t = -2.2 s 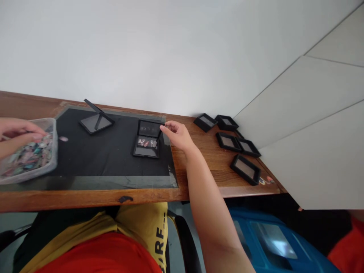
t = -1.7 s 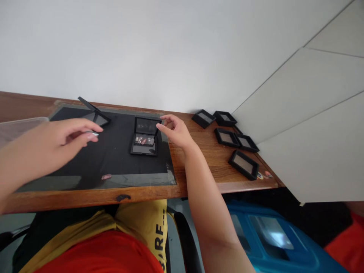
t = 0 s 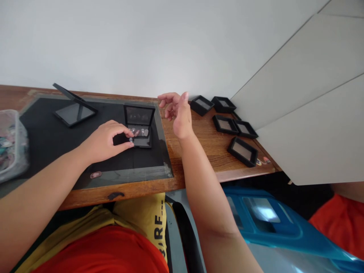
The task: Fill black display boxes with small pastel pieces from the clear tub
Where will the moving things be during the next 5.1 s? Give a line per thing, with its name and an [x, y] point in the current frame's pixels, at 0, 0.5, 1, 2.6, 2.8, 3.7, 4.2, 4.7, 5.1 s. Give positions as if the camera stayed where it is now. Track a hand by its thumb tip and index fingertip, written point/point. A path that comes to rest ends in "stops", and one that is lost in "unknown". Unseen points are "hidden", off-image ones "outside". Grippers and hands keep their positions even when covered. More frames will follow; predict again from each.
small pink patterned piece: [96, 174] [96, 174] [96, 174] [105, 161] [112, 154] [125, 131] [123, 133] [124, 132] [124, 130]
left hand: [134, 142]/[132, 137] [132, 142]/[131, 135] [123, 161]/[121, 149] [103, 163]/[117, 152] [110, 157]/[124, 145] [121, 129]/[121, 108] [124, 130]/[122, 107] [124, 129]/[126, 117] [124, 131]/[127, 122]
right hand: [183, 88]/[156, 98] [179, 91]/[155, 100] [175, 91]/[155, 101] [173, 92]/[152, 107] [169, 93]/[152, 107] [126, 133]/[131, 130] [122, 143]/[129, 138] [121, 141]/[125, 132] [127, 135]/[130, 130]

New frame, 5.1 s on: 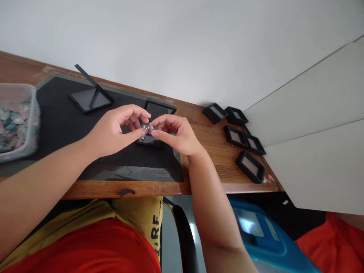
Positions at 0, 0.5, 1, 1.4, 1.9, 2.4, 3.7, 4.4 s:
small pink patterned piece: [148, 129] [151, 135] [149, 138] stops
left hand: [145, 130]/[149, 120] [136, 125]/[142, 117] [136, 128]/[141, 118] [137, 130]/[141, 119] [139, 130]/[142, 119] [136, 133]/[144, 121] [136, 130]/[141, 115] [137, 120]/[139, 107]
right hand: [149, 134]/[150, 128] [149, 139]/[150, 136] [150, 142]/[150, 138] [151, 140]/[151, 135] [151, 141]/[152, 141] [149, 140]/[149, 136] [158, 127]/[157, 124] [160, 126]/[159, 124]

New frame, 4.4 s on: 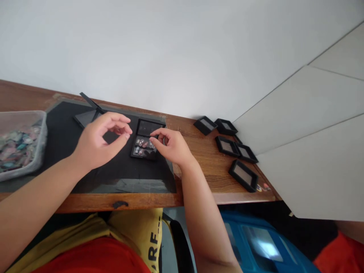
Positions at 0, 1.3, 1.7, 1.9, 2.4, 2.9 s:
small dusty pink piece: hidden hidden [114, 133] [140, 135] [139, 145] [139, 144]
right hand: [151, 139]/[150, 138] [150, 137]/[150, 139] [146, 143]/[147, 141] [143, 146]/[144, 142] [136, 150]/[138, 150] [133, 150]/[134, 141]

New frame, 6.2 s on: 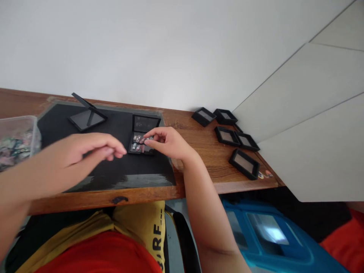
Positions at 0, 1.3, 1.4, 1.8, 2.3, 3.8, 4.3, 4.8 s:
small gray-green piece: hidden [137, 140] [137, 140] [142, 139] [149, 147] [149, 139] stops
left hand: [109, 148]/[116, 149] [139, 144]/[141, 138] [139, 144]/[141, 138] [138, 137]/[137, 134] [129, 132]/[133, 140] unknown
right hand: [144, 142]/[143, 140] [137, 152]/[139, 145] [137, 152]/[138, 145] [141, 143]/[139, 138] [151, 150]/[148, 147] [148, 142]/[146, 139] stops

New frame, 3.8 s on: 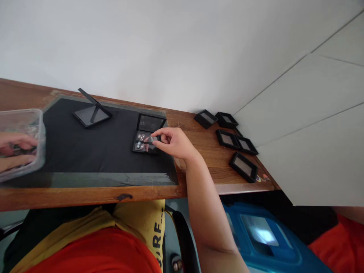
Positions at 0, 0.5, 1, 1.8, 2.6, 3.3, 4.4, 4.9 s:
small gray-green piece: [154, 139] [154, 140] [153, 140] [160, 128] [158, 130] [158, 130] [159, 132] [160, 132]
right hand: [153, 141]/[151, 139] [154, 142]/[151, 140] [154, 143]/[150, 141] [160, 132]/[159, 128] [159, 133]/[157, 128] [158, 133]/[157, 130] [162, 136]/[158, 132] [161, 137]/[158, 132]

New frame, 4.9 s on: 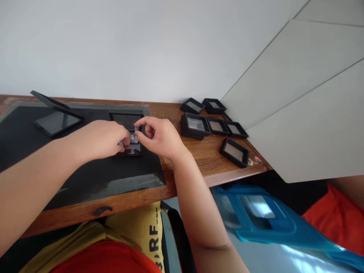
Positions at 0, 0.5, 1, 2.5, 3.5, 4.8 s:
small gray-green piece: [136, 129] [137, 129] [134, 138] [130, 149] [131, 144] hidden
left hand: [120, 147]/[121, 148] [124, 141]/[126, 145] [116, 146]/[120, 140] [107, 144]/[112, 143] [105, 139]/[109, 129] unknown
right hand: [138, 133]/[135, 129] [139, 133]/[137, 129] [137, 140]/[136, 139] [132, 154]/[131, 152] [132, 148]/[131, 145] [28, 123]/[38, 117]

